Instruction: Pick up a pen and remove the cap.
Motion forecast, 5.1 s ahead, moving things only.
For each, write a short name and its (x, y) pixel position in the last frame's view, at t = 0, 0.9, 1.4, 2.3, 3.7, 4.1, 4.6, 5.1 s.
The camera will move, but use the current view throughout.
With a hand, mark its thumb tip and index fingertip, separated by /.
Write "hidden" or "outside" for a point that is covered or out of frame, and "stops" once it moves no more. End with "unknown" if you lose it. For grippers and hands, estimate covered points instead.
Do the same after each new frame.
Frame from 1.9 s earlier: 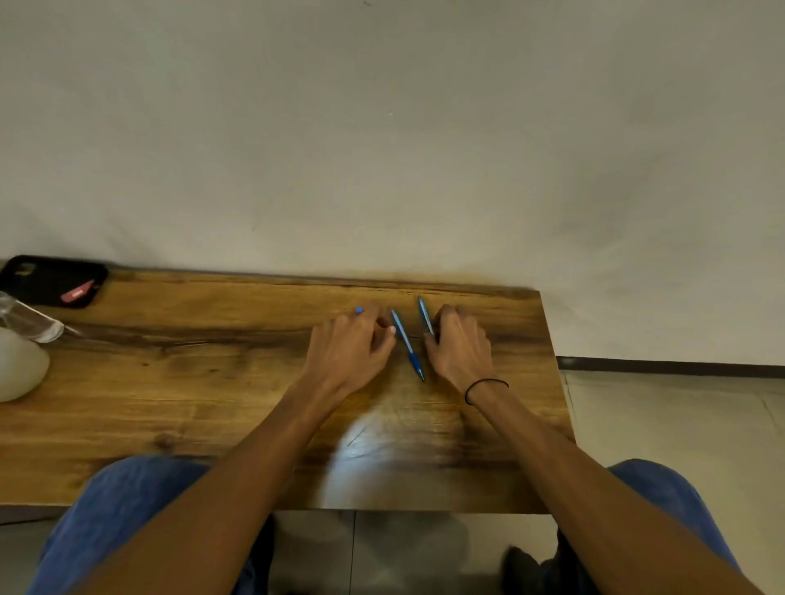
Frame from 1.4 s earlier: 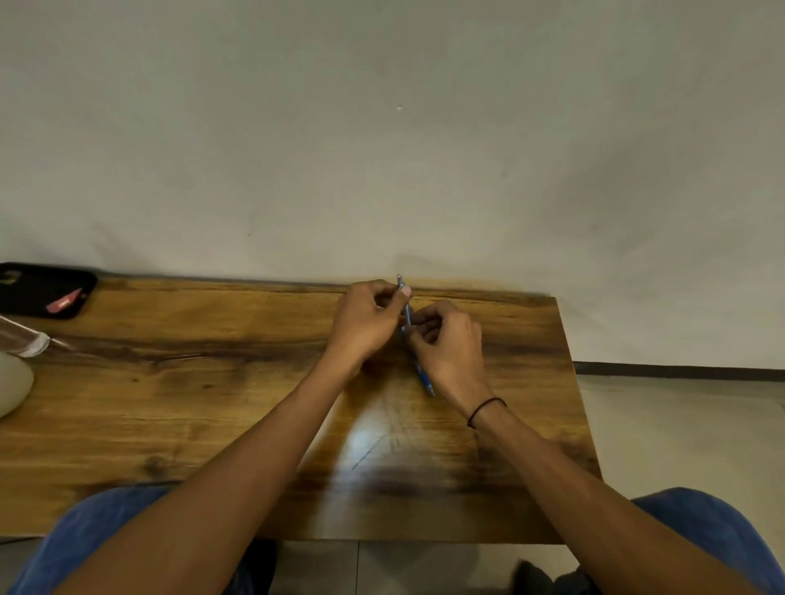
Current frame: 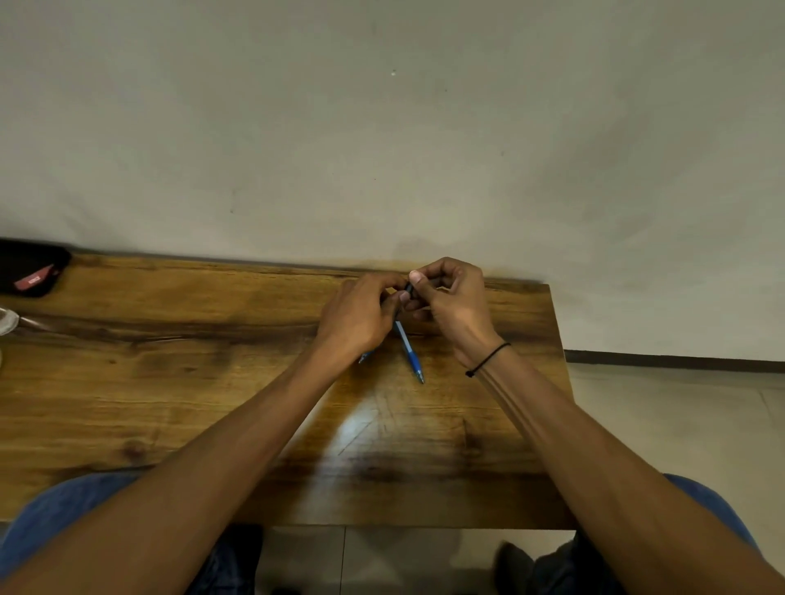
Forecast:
blue mechanical pencil: (384, 325) (371, 324) (374, 330) (377, 342) (379, 372) stops
translucent pencil lead case: hidden hidden hidden hidden hidden (351, 326) (357, 311) (397, 287)
small blue lead case cap: hidden hidden hidden hidden hidden (352, 304) (361, 295) (402, 262)
left hand: (404, 290)/(410, 281) (393, 288)/(396, 286) (400, 295)/(399, 288) (397, 305)/(398, 304) (394, 340)/(387, 334) (360, 311)/(328, 313) (361, 313)/(348, 320) (393, 286)/(388, 283)
right hand: (413, 275)/(415, 283) (436, 311)/(441, 303) (414, 290)/(413, 289) (450, 293)/(452, 302) (448, 293)/(453, 298) (437, 289)/(444, 294) (411, 289)/(417, 293) (402, 280)/(397, 283)

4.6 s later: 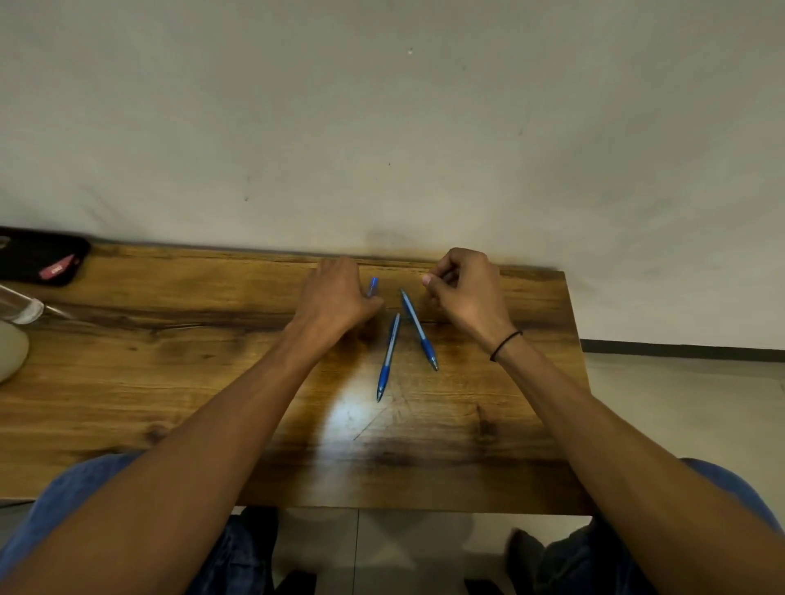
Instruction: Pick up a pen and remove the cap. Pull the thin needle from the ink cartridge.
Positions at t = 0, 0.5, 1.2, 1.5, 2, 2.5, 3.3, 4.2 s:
translucent pencil lead case: (370, 298) (411, 274) (412, 263) (398, 259) (396, 248) (397, 248) (425, 231) (432, 228)
small blue lead case cap: (374, 282) (416, 248) (361, 218) (334, 203) (324, 199) (327, 198) hidden hidden
left hand: (374, 301)/(362, 307) (407, 272)/(403, 270) (398, 230)/(398, 230) (339, 207)/(347, 208) (340, 203)/(351, 202) (341, 202)/(353, 200) (355, 249)/(375, 238) (386, 279)/(384, 256)
right hand: (424, 275)/(431, 279) (416, 266)/(411, 269) (421, 267)/(412, 269) (401, 262)/(402, 246) (398, 252)/(390, 233) (398, 252)/(388, 224) (426, 239)/(422, 224) (435, 237)/(431, 221)

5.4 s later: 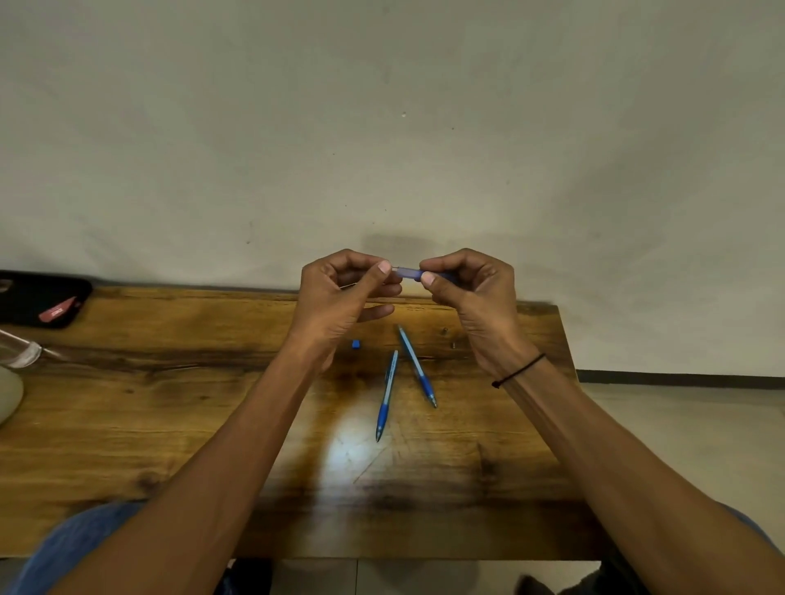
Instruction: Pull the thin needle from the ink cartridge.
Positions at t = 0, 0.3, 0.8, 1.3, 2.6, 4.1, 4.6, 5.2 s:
translucent pencil lead case: (421, 275) (431, 277) (406, 285) (394, 278) (344, 290) (350, 286) (353, 289) (349, 284)
small blue lead case cap: (356, 343) (356, 343) (356, 343) (356, 343) (356, 343) (362, 269) (368, 277) (359, 271)
thin needle-like pencil lead: (391, 265) (389, 264) (378, 242) (398, 244) (333, 242) (327, 231) (320, 232) (317, 233)
left hand: (383, 267)/(385, 263) (363, 256)/(367, 257) (366, 254)/(368, 258) (384, 256)/(388, 259) (320, 263)/(324, 265) (299, 243)/(304, 247) (289, 244)/(294, 248) (293, 249)/(298, 251)
right hand: (427, 279)/(428, 267) (432, 281)/(435, 270) (409, 294)/(416, 285) (408, 291)/(408, 288) (383, 323)/(378, 318) (367, 261)/(366, 258) (370, 272)/(369, 270) (361, 283)/(348, 258)

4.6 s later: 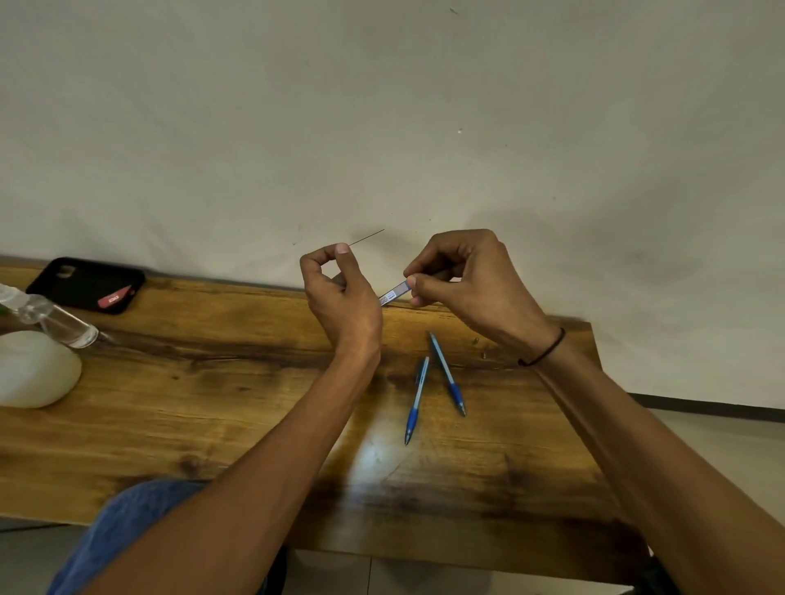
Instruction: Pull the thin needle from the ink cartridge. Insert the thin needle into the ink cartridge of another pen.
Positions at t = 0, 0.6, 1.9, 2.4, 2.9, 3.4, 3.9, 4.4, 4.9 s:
blue mechanical pencil: (417, 400) (417, 400) (417, 400) (417, 400) (417, 400) (417, 400) (417, 400) (416, 396) (435, 331)
translucent pencil lead case: (391, 294) (386, 289) hidden (394, 358) hidden hidden hidden hidden hidden
small blue lead case cap: (410, 283) (399, 277) hidden (390, 337) hidden hidden hidden hidden hidden
thin needle-like pencil lead: (365, 238) (362, 239) (378, 236) (384, 239) (427, 268) (432, 281) (449, 281) (449, 280) (461, 273)
left hand: (336, 248)/(339, 252) (338, 253)/(343, 255) (350, 245)/(357, 251) (356, 248)/(362, 254) (405, 278)/(408, 280) (419, 285)/(423, 288) (441, 350)/(416, 350) (441, 370)/(415, 353) (442, 320)/(433, 311)
right hand: (413, 279)/(412, 277) (404, 289)/(394, 264) (377, 336)/(384, 318) (412, 315)/(404, 314) (432, 288)/(433, 280) (440, 280)/(438, 278) (463, 274)/(461, 272) (464, 273)/(462, 272) (477, 258)/(477, 261)

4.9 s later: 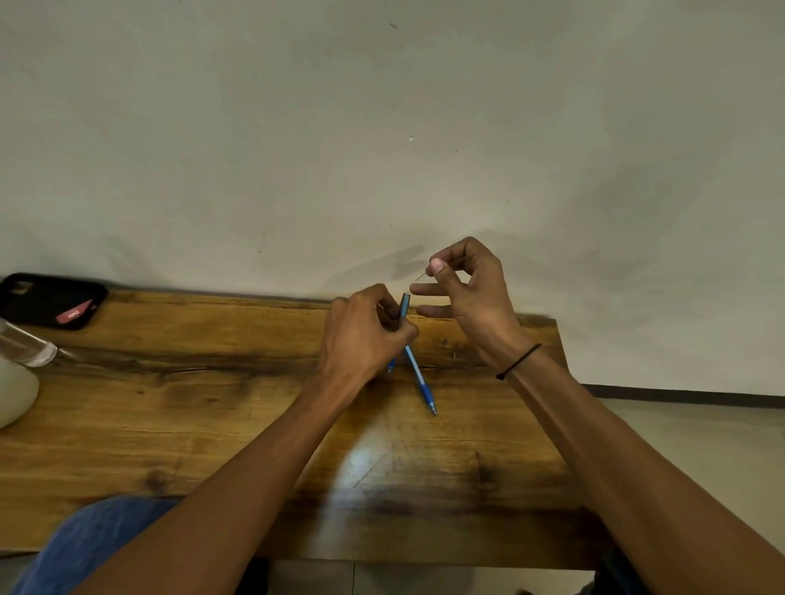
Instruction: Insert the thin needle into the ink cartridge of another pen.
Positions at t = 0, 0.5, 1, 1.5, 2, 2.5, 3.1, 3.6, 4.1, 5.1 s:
blue mechanical pencil: (397, 334) (400, 325) (402, 319) (403, 318) (404, 315) (403, 318) (403, 320) (406, 322) (406, 324) (394, 330)
small pencil eraser plug: hidden hidden hidden hidden hidden hidden hidden (422, 282) (424, 287) (424, 308)
left hand: (406, 323)/(397, 314) (408, 316)/(400, 297) (408, 312)/(403, 293) (410, 310)/(403, 290) (410, 306)/(403, 289) (410, 307)/(405, 291) (409, 308)/(405, 292) (413, 313)/(409, 293) (416, 316)/(410, 295) (408, 322)/(404, 308)
right hand: (436, 260)/(437, 264) (425, 261)/(430, 263) (423, 260)/(428, 262) (421, 268)/(423, 268) (427, 261)/(424, 259) (462, 345)/(455, 340) (450, 348)/(457, 345) (430, 275)/(431, 272) (432, 277)/(428, 277) (435, 303)/(430, 302)

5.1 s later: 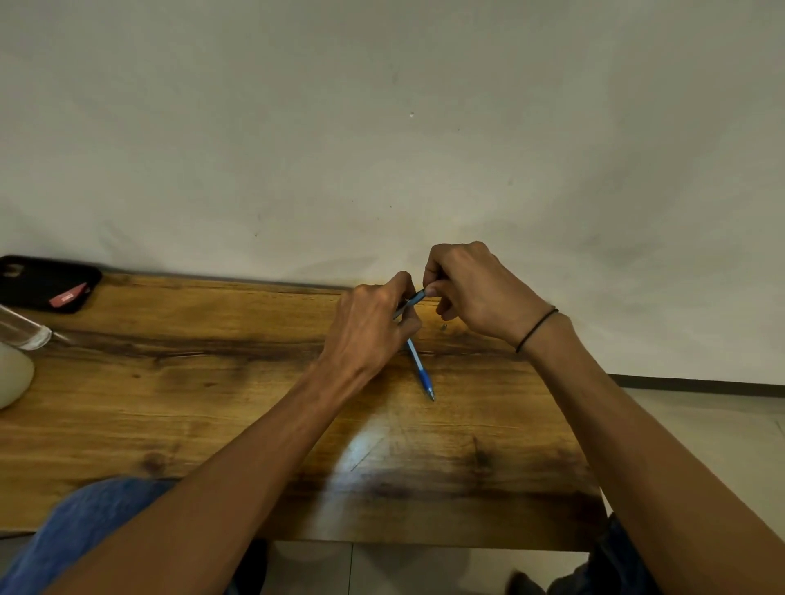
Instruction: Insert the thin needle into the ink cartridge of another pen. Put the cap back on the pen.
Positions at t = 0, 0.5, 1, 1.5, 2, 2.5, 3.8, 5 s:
blue mechanical pencil: (395, 314) (405, 304) (402, 301) (403, 302) (403, 303) (401, 304) (461, 222) (488, 219)
small pencil eraser plug: (426, 292) (423, 269) (421, 266) (420, 266) (422, 266) hidden hidden hidden
small clear pencil cap: hidden hidden hidden (428, 250) (425, 259) (424, 265) (481, 151) hidden
left hand: (409, 306)/(405, 292) (412, 297)/(409, 279) (411, 292)/(409, 277) (410, 293)/(406, 274) (410, 295)/(406, 277) (411, 293)/(406, 277) (380, 249)/(385, 242) (382, 246)/(387, 239)
right hand: (437, 287)/(432, 286) (453, 302)/(442, 281) (444, 322)/(439, 321) (435, 246)/(426, 240) (431, 256)/(415, 249) (426, 262)/(412, 255) (482, 157)/(450, 187) (517, 137)/(504, 191)

